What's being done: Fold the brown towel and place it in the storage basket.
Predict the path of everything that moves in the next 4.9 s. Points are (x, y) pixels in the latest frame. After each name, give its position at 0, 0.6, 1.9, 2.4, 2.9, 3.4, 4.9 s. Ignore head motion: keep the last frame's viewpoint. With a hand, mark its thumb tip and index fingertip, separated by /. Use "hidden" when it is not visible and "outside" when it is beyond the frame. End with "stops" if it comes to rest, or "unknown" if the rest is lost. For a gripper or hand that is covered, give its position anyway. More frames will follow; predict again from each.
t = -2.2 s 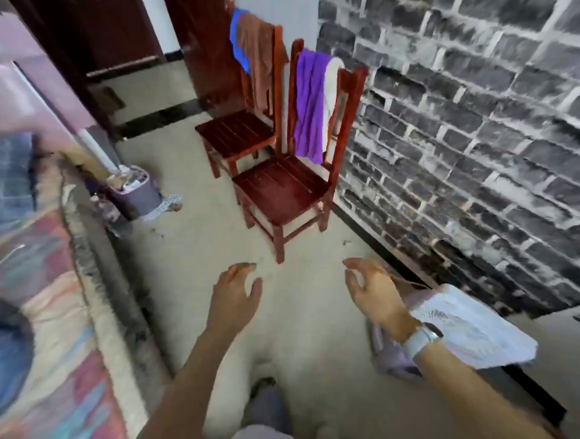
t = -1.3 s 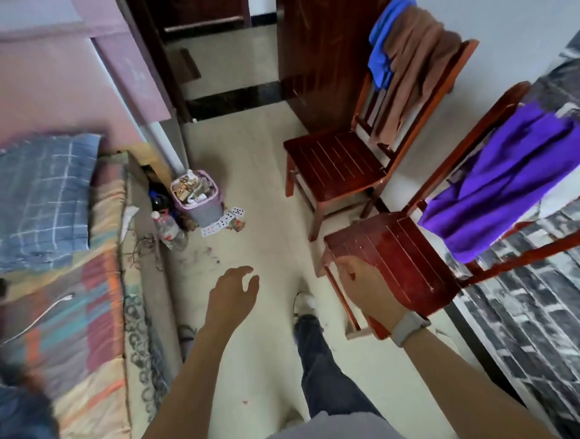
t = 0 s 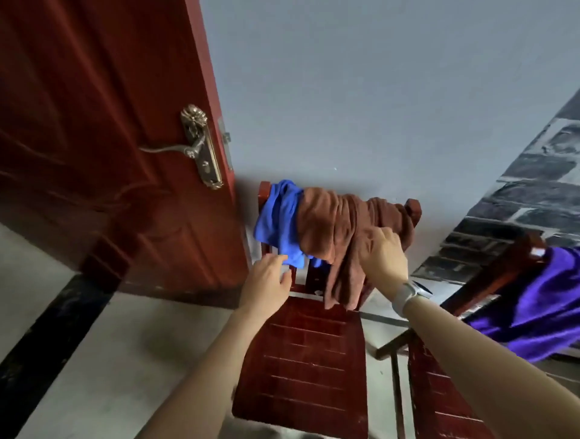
brown towel: (373, 226) (381, 228) (425, 333) (382, 320) (366, 310) (341, 329) (350, 318)
left hand: (285, 272)/(284, 258) (327, 229)/(328, 207) (449, 278)/(444, 285) (374, 279)/(375, 272) (378, 283)/(375, 283) (354, 292)/(352, 285) (315, 289)/(325, 285)
right hand: (365, 243)/(364, 232) (421, 200)/(419, 200) (506, 310)/(505, 308) (413, 309)/(405, 306) (393, 315)/(379, 324) (363, 328)/(355, 319) (423, 322)/(421, 317)

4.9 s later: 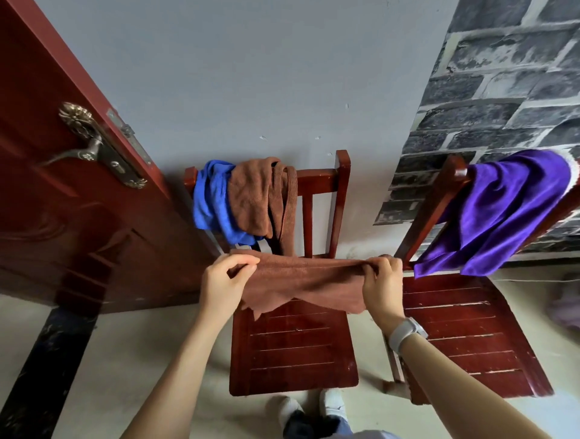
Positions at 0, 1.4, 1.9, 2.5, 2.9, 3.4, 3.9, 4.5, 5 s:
brown towel: (304, 282) (286, 296) (297, 303) (326, 317) (307, 306) (284, 293) (287, 333) (292, 338) (290, 338)
left hand: (252, 266)/(258, 259) (228, 266)/(232, 248) (236, 285)/(228, 263) (265, 338)/(265, 314) (233, 291)/(232, 286) (215, 304)/(223, 296) (236, 359)/(241, 346) (252, 291)/(252, 280) (259, 334)/(261, 332)
right hand: (368, 267)/(366, 264) (339, 281)/(337, 300) (374, 287)/(367, 278) (404, 283)/(395, 284) (383, 279)/(375, 269) (360, 321)/(361, 315) (340, 381)/(336, 375) (321, 291)/(320, 279) (323, 333)/(320, 333)

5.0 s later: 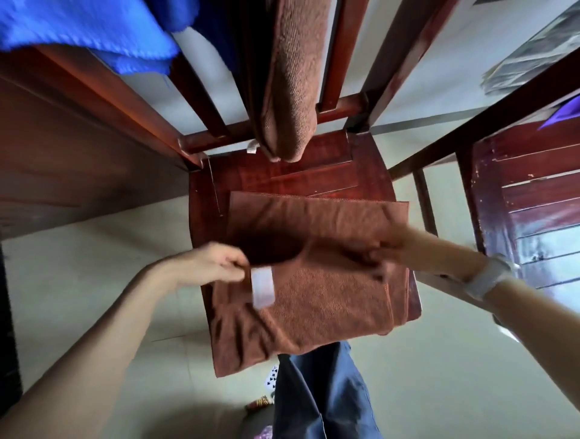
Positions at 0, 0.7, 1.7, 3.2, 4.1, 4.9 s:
brown towel: (310, 276) (315, 275) (356, 346) outside (385, 272) (316, 289)
left hand: (247, 276)/(251, 274) (248, 210)/(248, 207) (233, 364)/(222, 352) unknown
right hand: (371, 257)/(364, 255) (395, 211)/(393, 206) (559, 321)/(549, 311) unknown

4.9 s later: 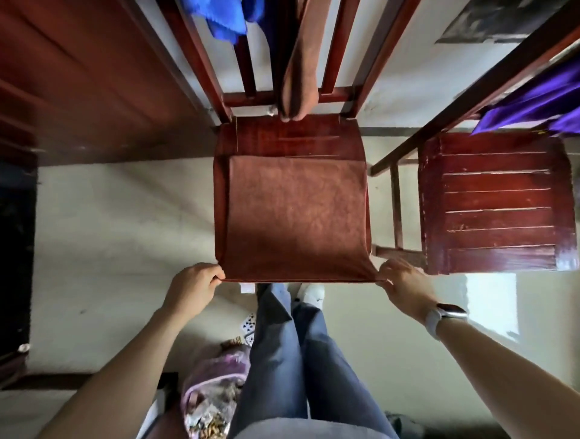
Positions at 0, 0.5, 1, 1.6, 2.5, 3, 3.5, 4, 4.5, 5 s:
brown towel: (297, 220) (297, 210) (297, 199) (298, 195) (298, 195) (295, 195) (295, 194) (268, 192) (262, 195) (254, 196)
left hand: (216, 281)/(221, 278) (221, 231)/(227, 227) (226, 162)/(232, 156) (229, 153)/(222, 148) (269, 181)/(260, 158) (293, 214)/(289, 193) (287, 207)/(284, 199) (259, 208)/(259, 211) (249, 213)/(244, 210) (225, 216)/(225, 217)
right hand: (381, 286)/(379, 285) (375, 236)/(373, 237) (371, 167)/(369, 164) (372, 164)/(376, 158) (362, 179)/(370, 174) (358, 196)/(363, 204) (350, 185)/(352, 189) (281, 164)/(272, 162) (260, 158)/(260, 158) (236, 160)/(232, 151)

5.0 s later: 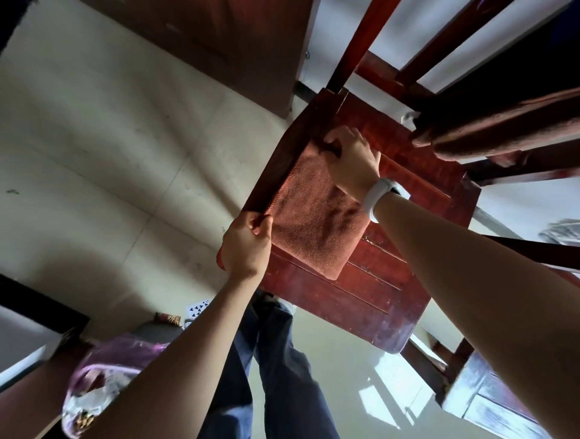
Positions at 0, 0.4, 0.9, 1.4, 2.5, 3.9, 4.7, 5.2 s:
brown towel: (317, 208) (320, 208) (327, 209) (364, 231) (361, 232) outside outside outside
left hand: (265, 211)/(261, 211) (267, 214)/(253, 206) (309, 196)/(321, 163) (318, 202)/(307, 186) (344, 186)/(336, 170) outside outside outside
right hand: (325, 148)/(325, 133) (321, 210)/(324, 183) (357, 231)/(367, 222) (414, 241)/(420, 243) (392, 259)/(390, 264) outside outside outside

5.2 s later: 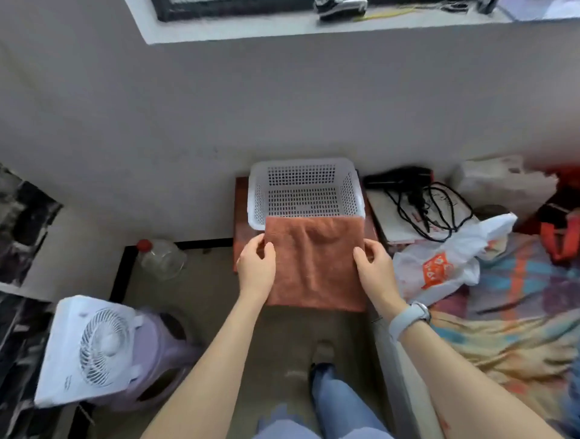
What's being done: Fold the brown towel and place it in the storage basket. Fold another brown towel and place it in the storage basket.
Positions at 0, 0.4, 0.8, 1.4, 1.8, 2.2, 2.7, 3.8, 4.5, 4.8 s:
brown towel: (314, 262) (302, 185) (296, 196) (297, 203) (294, 203) (299, 199) (299, 199) hidden hidden hidden
left hand: (267, 244)/(264, 235) (265, 179)/(263, 175) (274, 191)/(266, 181) (289, 198)/(281, 187) (290, 196)/(283, 182) (282, 194)/(277, 187) (183, 320)/(173, 316) unknown
right hand: (356, 246)/(355, 240) (331, 172)/(328, 169) (319, 189)/(319, 186) (306, 198)/(303, 187) (302, 198)/(301, 189) (308, 193)/(304, 191) (233, 268)/(226, 273) unknown

